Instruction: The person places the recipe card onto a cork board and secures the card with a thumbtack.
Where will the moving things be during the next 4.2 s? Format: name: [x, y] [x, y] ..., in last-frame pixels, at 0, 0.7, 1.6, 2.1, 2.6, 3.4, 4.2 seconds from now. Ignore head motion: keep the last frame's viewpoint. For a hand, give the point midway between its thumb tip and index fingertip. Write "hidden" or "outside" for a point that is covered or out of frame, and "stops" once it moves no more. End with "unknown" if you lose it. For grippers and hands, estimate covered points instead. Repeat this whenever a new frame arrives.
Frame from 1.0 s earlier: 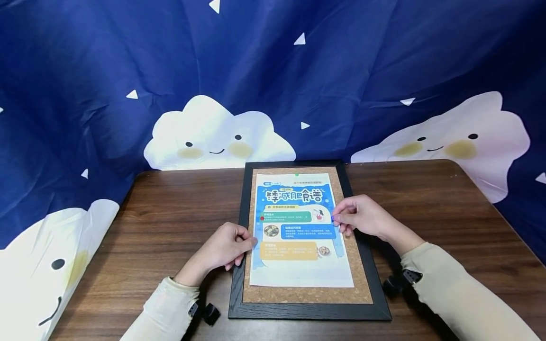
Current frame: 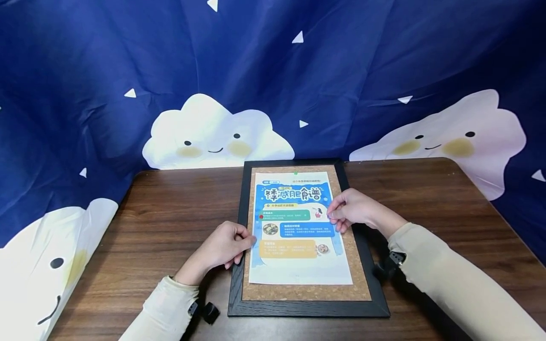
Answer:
right hand: [334, 217] [334, 217] [336, 217] [353, 220] [373, 216] [396, 201] [391, 207]

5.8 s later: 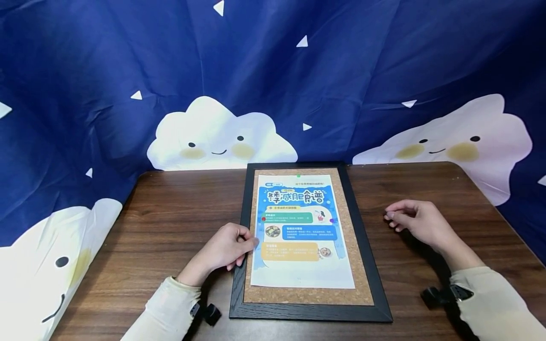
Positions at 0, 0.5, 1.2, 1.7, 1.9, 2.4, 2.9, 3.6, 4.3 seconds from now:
blue thumbtack: [386, 218] [386, 222] [371, 234] [346, 244] [336, 250] [323, 260] [309, 278] [300, 280] [299, 279]
right hand: [393, 213] [392, 216] [377, 228] [353, 244] [344, 250] [330, 260] [316, 278] [306, 278] [305, 277]

